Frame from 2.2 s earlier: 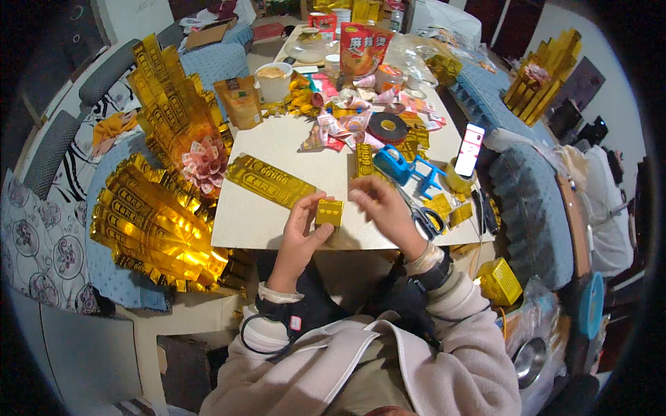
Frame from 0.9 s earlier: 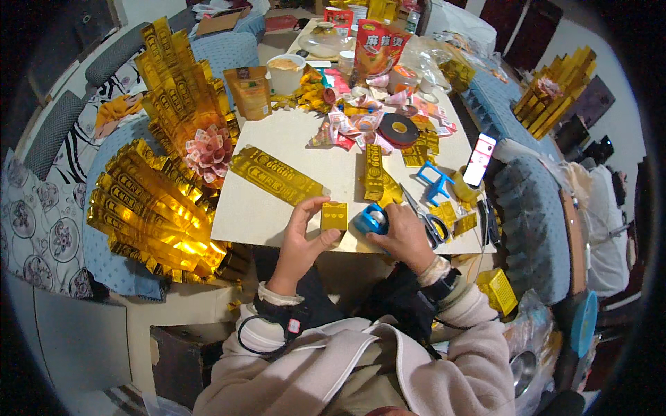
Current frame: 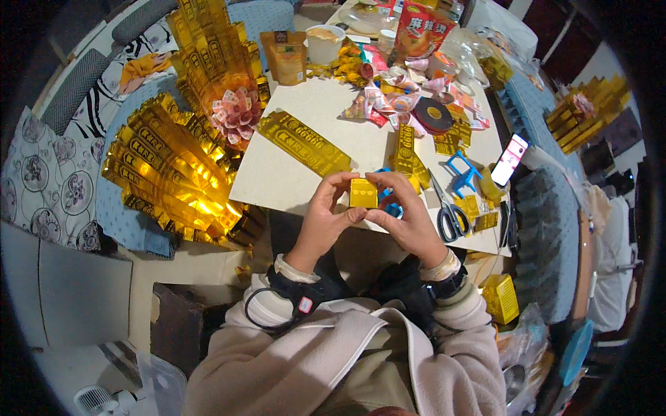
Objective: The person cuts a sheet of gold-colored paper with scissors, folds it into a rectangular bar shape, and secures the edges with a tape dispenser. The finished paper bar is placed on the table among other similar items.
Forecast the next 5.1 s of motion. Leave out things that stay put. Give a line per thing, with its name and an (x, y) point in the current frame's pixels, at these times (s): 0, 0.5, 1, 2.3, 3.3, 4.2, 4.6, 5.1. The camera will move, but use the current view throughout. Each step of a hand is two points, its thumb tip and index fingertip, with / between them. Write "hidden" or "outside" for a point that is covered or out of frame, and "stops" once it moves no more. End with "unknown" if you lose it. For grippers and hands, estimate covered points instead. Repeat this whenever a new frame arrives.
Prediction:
right hand: (365, 216)/(371, 179) (368, 210)/(370, 179) (369, 207)/(372, 179) (366, 212)/(369, 180) (404, 195)/(402, 201) (408, 206)/(410, 213) (400, 211)/(401, 219) (380, 201)/(381, 205)

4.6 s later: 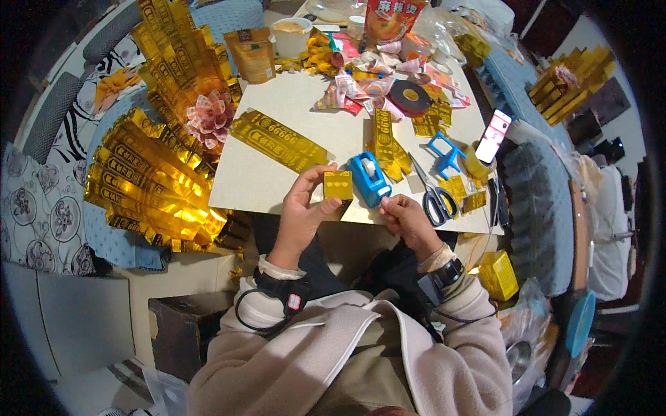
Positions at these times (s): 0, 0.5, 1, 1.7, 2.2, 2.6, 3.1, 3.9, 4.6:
right hand: (383, 199)/(385, 207) (358, 193)/(360, 197) (351, 191)/(359, 195) (355, 204)/(360, 208) (382, 185)/(385, 187) (389, 185)/(389, 191) (384, 196)/(387, 204) (387, 199)/(388, 205) (391, 191)/(394, 196)

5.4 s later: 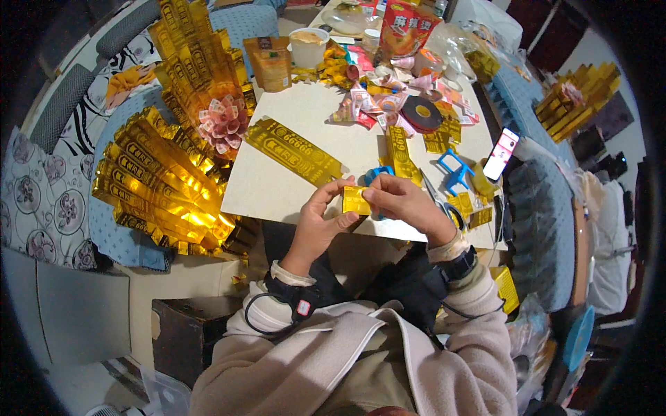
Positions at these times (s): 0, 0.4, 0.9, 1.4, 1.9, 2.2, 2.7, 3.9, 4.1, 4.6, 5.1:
folded gold paper bar: (356, 202) (354, 201) (357, 207) (347, 202) (345, 198) stops
left hand: (357, 213)/(348, 182) (356, 213)/(347, 181) (344, 214)/(340, 166) (347, 217)/(335, 174) (351, 204)/(354, 184) stops
right hand: (364, 193)/(371, 200) (364, 200)/(363, 201) (361, 228)/(352, 183) (343, 229)/(352, 193) unknown

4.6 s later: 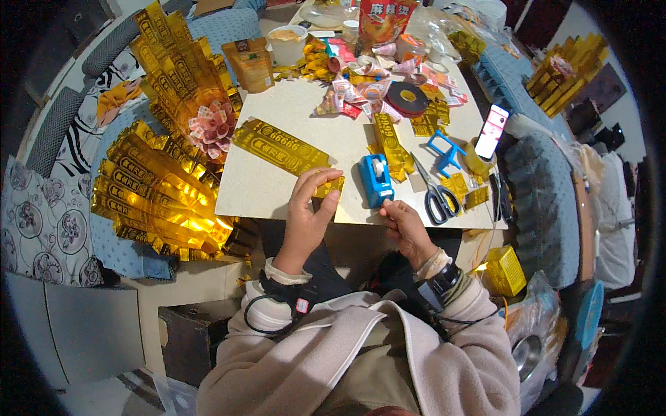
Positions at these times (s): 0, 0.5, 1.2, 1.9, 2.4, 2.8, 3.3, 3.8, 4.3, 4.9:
left hand: (337, 193)/(337, 175) (338, 192)/(336, 176) (340, 194)/(338, 176) (338, 194)/(337, 171) (323, 187)/(335, 170) (323, 187)/(333, 168) (325, 187)/(333, 167) (326, 187)/(334, 168) (328, 187)/(336, 169) (322, 186)/(335, 165)
right hand: (386, 200)/(387, 207) (383, 193)/(384, 197) (343, 181)/(350, 189) (344, 190)/(349, 194) (387, 191)/(392, 190) (391, 189)/(390, 192) (388, 198)/(388, 206) (353, 194)/(357, 199) (338, 190)/(351, 199) (337, 202)/(350, 196)

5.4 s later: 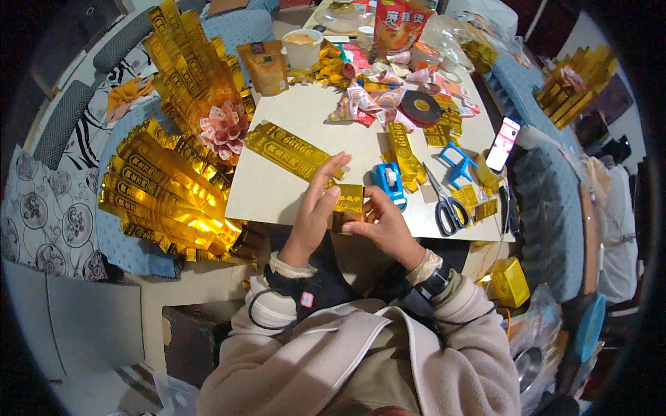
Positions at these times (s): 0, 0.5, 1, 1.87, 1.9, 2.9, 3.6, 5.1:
left hand: (340, 191)/(342, 157) (353, 212)/(346, 179) (352, 209)/(354, 184) (357, 214)/(354, 185) (357, 213)/(355, 185) (358, 213)/(355, 185) (359, 215)/(356, 186) (358, 214)/(344, 172)
right hand: (343, 230)/(353, 197) (339, 232)/(352, 199) (339, 232)/(351, 199) (401, 199)/(401, 187) (404, 198)/(404, 188) (404, 207)/(404, 217) (365, 202)/(368, 207) (394, 198)/(401, 192)

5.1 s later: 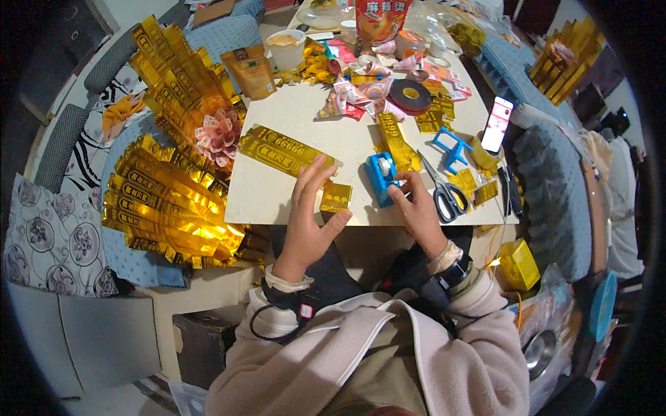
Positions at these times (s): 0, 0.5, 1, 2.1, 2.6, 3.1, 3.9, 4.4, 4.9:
left hand: (350, 208)/(333, 168) (348, 211)/(347, 187) (346, 210)/(346, 186) (348, 211)/(346, 188) (351, 210)/(349, 187) (350, 211)/(343, 182) (331, 204)/(332, 183) (344, 212)/(342, 184) (351, 215)/(339, 185)
right hand: (390, 189)/(396, 182) (394, 183)/(394, 186) (398, 189)/(398, 193) (362, 199)/(362, 202) (354, 194)/(361, 203) (352, 194)/(358, 194) (333, 227)/(340, 197) (393, 189)/(396, 181) (400, 182)/(398, 187)

